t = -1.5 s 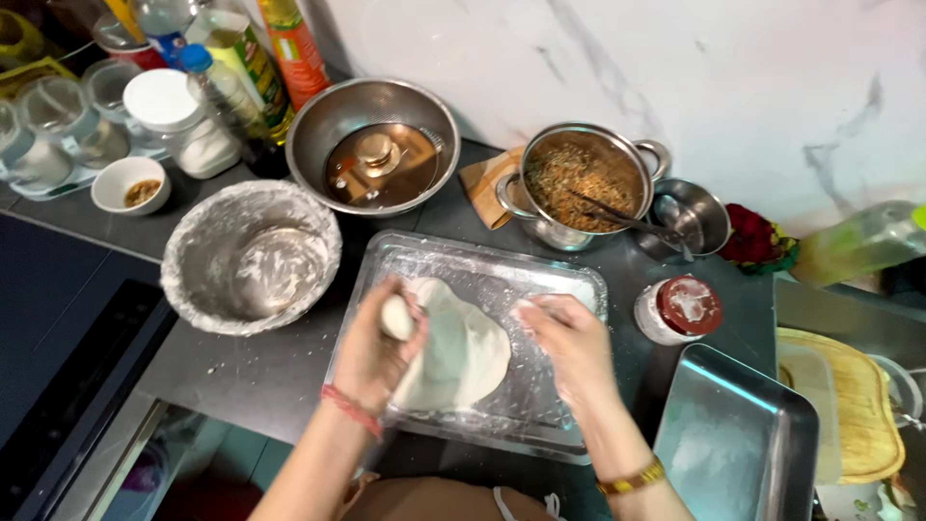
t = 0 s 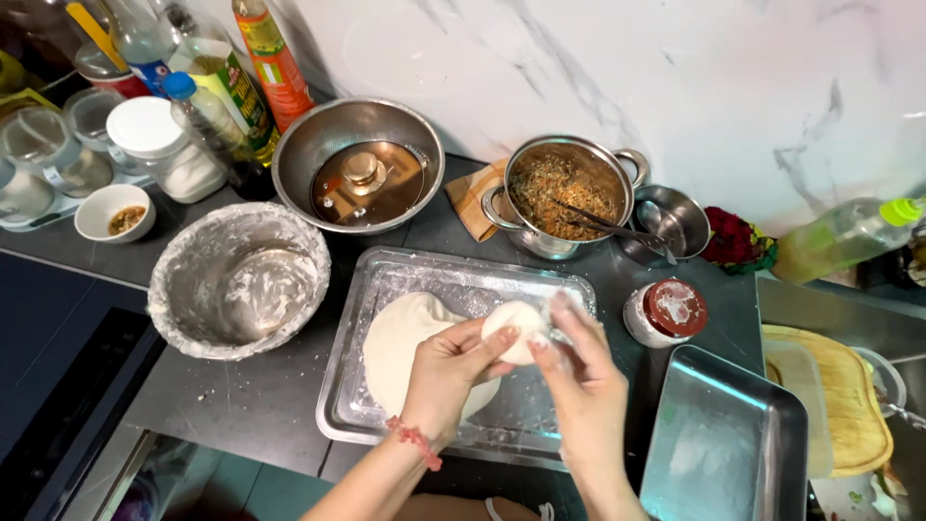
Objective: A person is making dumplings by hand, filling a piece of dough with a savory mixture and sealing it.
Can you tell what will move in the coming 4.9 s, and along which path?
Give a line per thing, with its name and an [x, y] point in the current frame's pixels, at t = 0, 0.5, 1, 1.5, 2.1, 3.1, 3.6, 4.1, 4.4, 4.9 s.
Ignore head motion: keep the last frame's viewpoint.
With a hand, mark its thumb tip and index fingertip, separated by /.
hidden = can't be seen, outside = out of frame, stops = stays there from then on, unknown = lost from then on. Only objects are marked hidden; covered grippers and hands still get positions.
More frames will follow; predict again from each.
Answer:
small dough piece (dumpling wrapper): [514, 331] [514, 337] [529, 328] [521, 324] [513, 328] [517, 349] [517, 377] [519, 368] [559, 353] [534, 339]
left hand: [514, 337]/[517, 320] [530, 350]/[528, 321] [551, 354]/[551, 318] [527, 323]/[534, 310] [461, 261]/[533, 242] [486, 264]/[573, 312] [495, 274]/[545, 265] [499, 265]/[548, 285] [494, 281]/[579, 338] [531, 339]/[536, 325]
right hand: [531, 339]/[538, 305] [554, 334]/[544, 312] [554, 320]/[563, 297] [560, 324]/[582, 270] [606, 331]/[596, 350] [540, 347]/[529, 287] [547, 371]/[542, 352] [548, 396]/[545, 368] [582, 339]/[578, 312] [555, 349]/[564, 318]

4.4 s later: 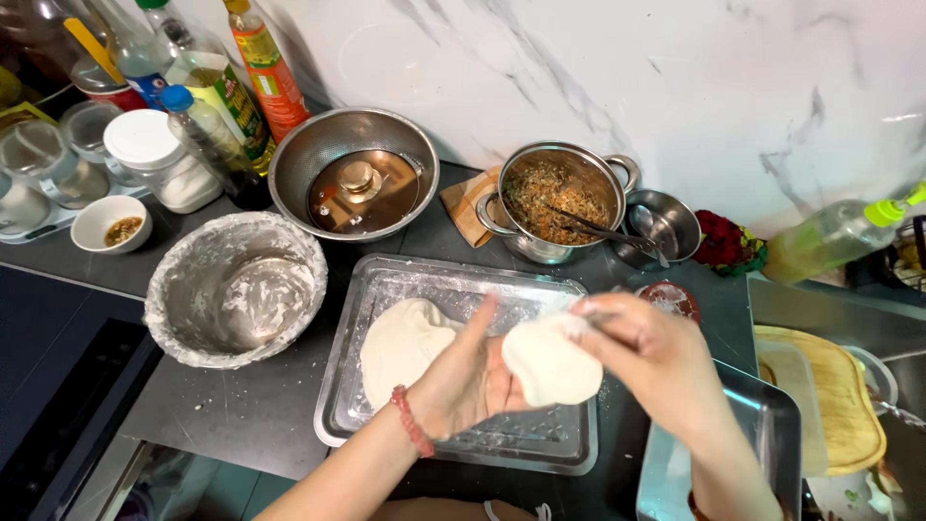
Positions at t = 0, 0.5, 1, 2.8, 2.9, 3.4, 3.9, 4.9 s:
small dough piece (dumpling wrapper): [553, 360] [528, 347] [526, 355] [548, 455] [539, 458] [504, 371] [515, 395] [520, 382]
left hand: [487, 290]/[572, 345] [525, 347]/[530, 332] [526, 362]/[532, 338] [407, 430]/[487, 350] [459, 308]/[544, 310] [503, 308]/[534, 285] [484, 296]/[541, 331] [527, 307]/[573, 316]
right hand: [574, 346]/[571, 319] [549, 356]/[557, 325] [544, 365]/[550, 337] [633, 489]/[622, 413] [571, 416]/[558, 384] [537, 367]/[532, 337] [517, 362]/[519, 354] [523, 419]/[521, 357]

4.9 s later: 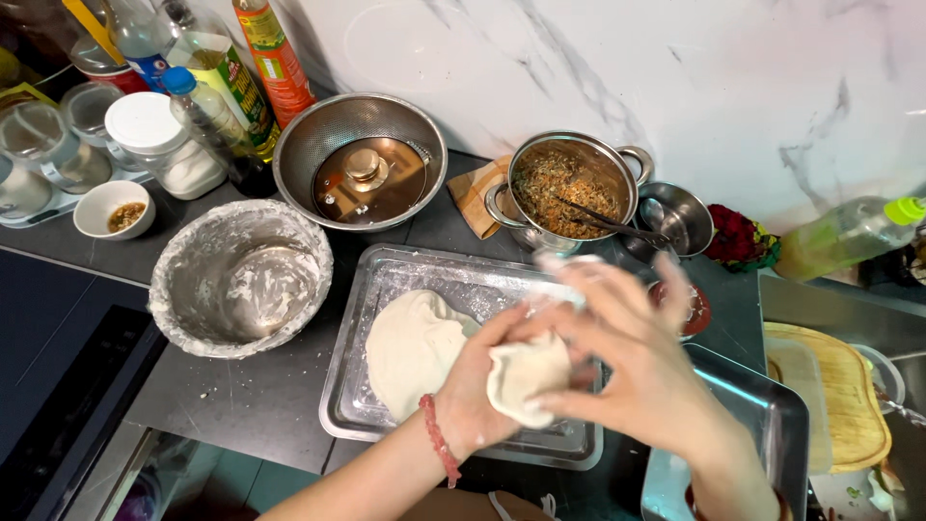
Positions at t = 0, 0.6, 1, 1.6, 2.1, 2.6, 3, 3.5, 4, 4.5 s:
small dough piece (dumpling wrapper): [528, 379] [520, 362] [527, 387] [535, 412] [529, 377] [526, 385] [499, 332] [494, 310] stops
pair of dark chopsticks: [611, 221] [611, 221] [611, 221] [611, 221] [611, 221] [611, 221] [611, 221] [626, 198] [620, 219] [623, 215]
left hand: [537, 303]/[584, 313] [507, 292]/[552, 290] [527, 309]/[587, 311] [550, 312]/[592, 370] [537, 313]/[572, 311] [532, 308]/[581, 321] [495, 278]/[514, 258] [486, 253]/[514, 246] [479, 256]/[505, 247] [481, 264]/[507, 256]
right hand: [531, 418]/[530, 354] [517, 432]/[528, 349] [552, 423]/[543, 379] [585, 429]/[552, 414] [532, 462]/[529, 390] [529, 419]/[534, 375] [626, 270]/[670, 271] [639, 201]/[641, 200] [698, 242]/[701, 262] [685, 251]/[688, 260]

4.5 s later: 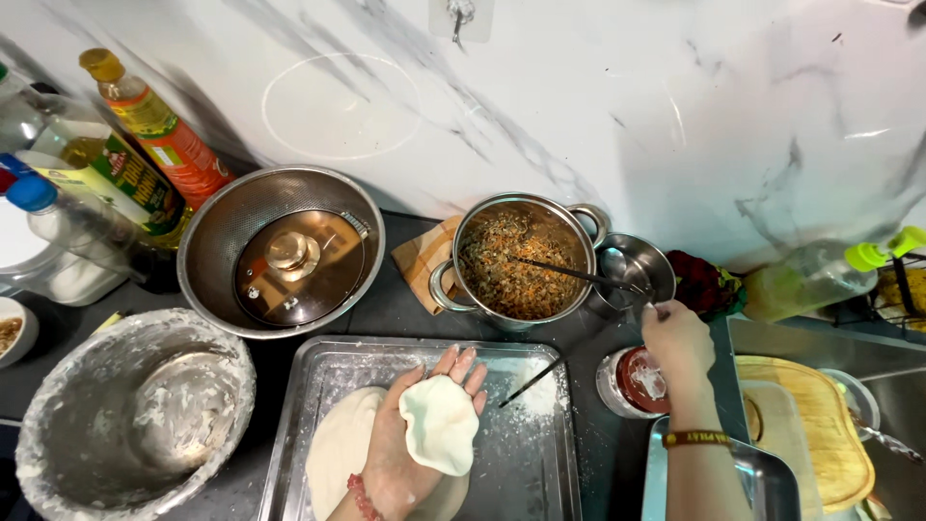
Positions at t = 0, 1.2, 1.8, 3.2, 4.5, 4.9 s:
small dough piece (dumpling wrapper): [438, 424] [408, 454] [410, 457] [437, 464] [446, 409] [450, 398]
pair of dark chopsticks: [579, 275] [551, 277] hidden [666, 284] [646, 325] [646, 325]
metal spoon: [631, 289] [631, 289] [631, 289] hidden [654, 272] [572, 254]
left hand: [423, 367]/[455, 347] [390, 395]/[422, 366] [392, 400]/[426, 373] [422, 403]/[453, 382] [426, 348]/[459, 319] [436, 346]/[463, 322]
right hand: [648, 306]/[652, 312] [547, 291]/[566, 254] [632, 288]/[622, 278] [643, 281]/[642, 267] [666, 276]/[664, 271] [594, 244]/[587, 243]

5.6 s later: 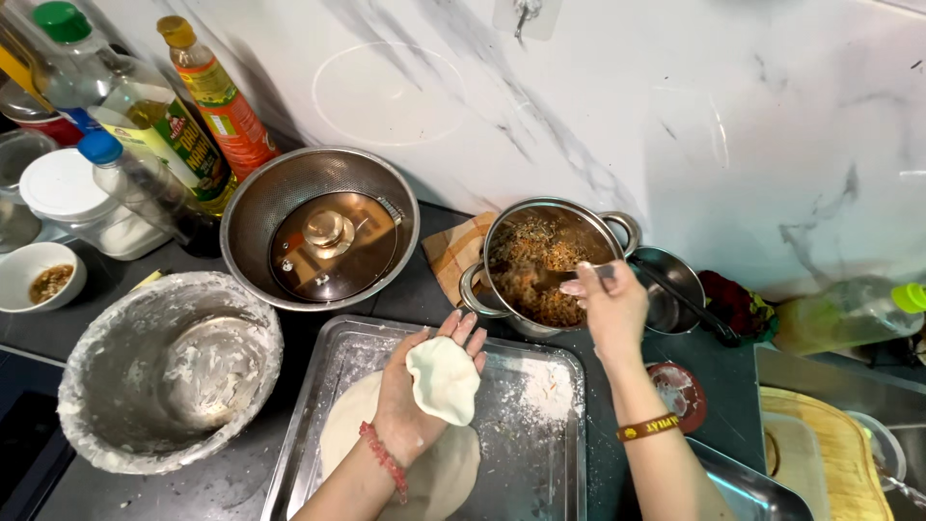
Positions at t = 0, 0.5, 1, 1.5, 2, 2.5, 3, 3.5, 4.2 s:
small dough piece (dumpling wrapper): [443, 379] [451, 373] [479, 358] [497, 317] [499, 315] [500, 315] [499, 308] [454, 299] [447, 308]
metal spoon: [572, 275] [589, 273] [609, 252] [562, 303] [541, 323] [567, 317] [565, 309] [560, 250] [582, 272]
left hand: [431, 331]/[458, 313] [441, 326]/[466, 307] [465, 310]/[495, 292] [475, 265]/[503, 242] [478, 265]/[494, 247] [481, 266]/[494, 243] [474, 255]/[494, 232] [426, 257]/[443, 233] [423, 266]/[439, 242]
right hand: [579, 267]/[582, 285] [617, 273]/[625, 277] [655, 258]/[667, 266] [630, 302]/[626, 300] [570, 377]/[583, 366] [617, 386]/[608, 372] [600, 376]/[615, 376] [589, 247]/[589, 248] [601, 266]/[604, 267]

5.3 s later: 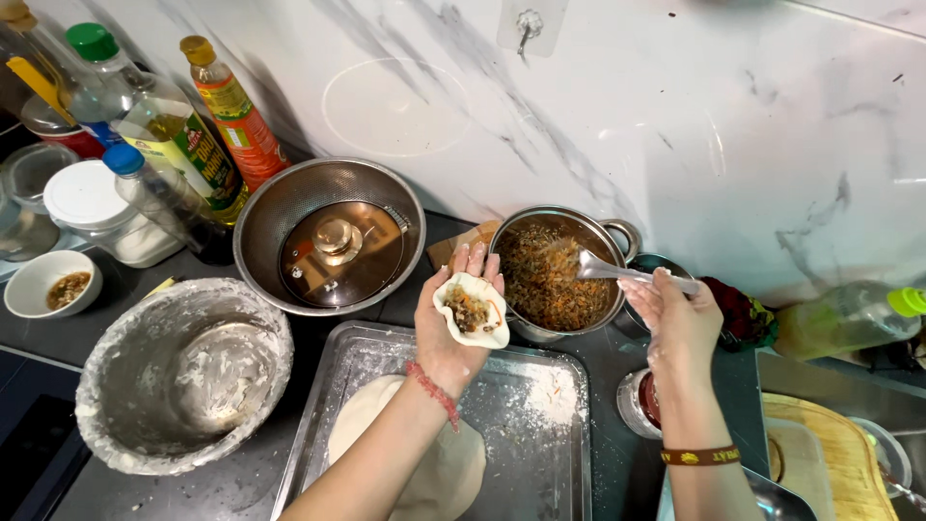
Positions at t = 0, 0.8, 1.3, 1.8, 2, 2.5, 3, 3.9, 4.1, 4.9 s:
small dough piece (dumpling wrapper): [472, 311] [461, 315] [462, 318] [489, 310] [486, 309] [483, 310] [465, 311] [471, 312] [486, 310] [498, 311]
metal spoon: [615, 272] [538, 257] [563, 284] [596, 279] [596, 283] [589, 276] [555, 274] [595, 268] [575, 285] [559, 303]
left hand: [450, 270]/[466, 247] [437, 276]/[452, 253] [440, 278]/[455, 256] [469, 270]/[486, 248] [467, 268]/[482, 245] [457, 266]/[483, 244] [438, 268]/[461, 247] [445, 272]/[467, 251] [461, 268]/[482, 249] [477, 260]/[494, 243]
right hand: [658, 271]/[660, 279] [533, 259]/[535, 264] [602, 282]/[606, 280] [637, 272]/[642, 279] [627, 279]/[635, 285] [621, 270]/[621, 274] [563, 264]/[561, 271] [643, 272]/[647, 280] [625, 281]/[626, 283] [597, 357]/[609, 349]

